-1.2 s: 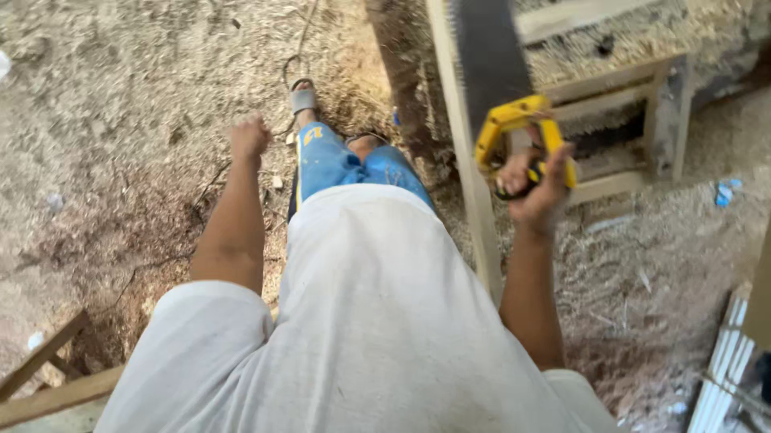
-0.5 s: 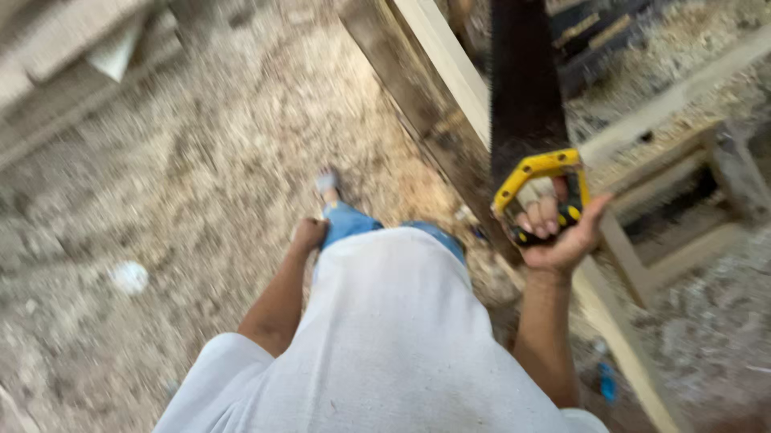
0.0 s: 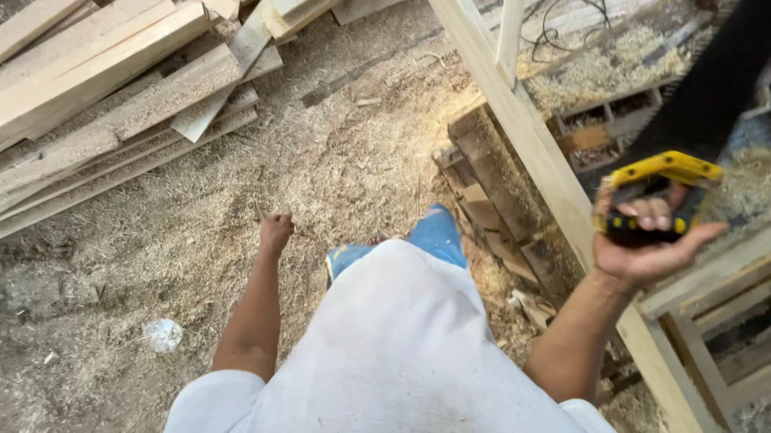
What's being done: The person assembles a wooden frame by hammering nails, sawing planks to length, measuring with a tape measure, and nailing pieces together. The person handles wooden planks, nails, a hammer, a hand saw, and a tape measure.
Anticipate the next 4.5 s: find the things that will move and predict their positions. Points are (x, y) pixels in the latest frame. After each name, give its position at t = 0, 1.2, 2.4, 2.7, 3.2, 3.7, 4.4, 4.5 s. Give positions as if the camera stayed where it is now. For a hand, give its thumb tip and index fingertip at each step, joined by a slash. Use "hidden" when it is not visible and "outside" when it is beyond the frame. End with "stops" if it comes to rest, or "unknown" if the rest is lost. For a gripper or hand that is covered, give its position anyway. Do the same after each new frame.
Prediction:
hand saw with yellow and black handle: (687, 130) (693, 130) (636, 125) (640, 6) outside outside outside outside
left hand: (296, 202)/(299, 213) outside outside outside/(310, 10) outside outside outside outside
right hand: (713, 242)/(671, 201) (659, 202)/(638, 172) (654, 178)/(641, 151) (661, 60)/(641, 39) outside outside outside outside

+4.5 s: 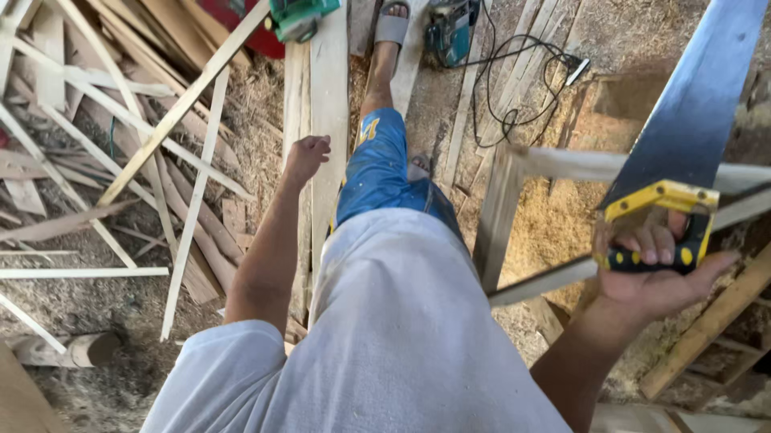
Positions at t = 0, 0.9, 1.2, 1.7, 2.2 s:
hand saw with yellow and black handle: (677, 150) (553, 73) (581, 10) outside outside
long thin wooden stick: (193, 91) outside outside outside outside
left hand: (331, 131)/(332, 136) outside outside outside outside
right hand: (740, 247)/(677, 218) (647, 81)/(582, 96) (667, 43)/(604, 41) outside outside

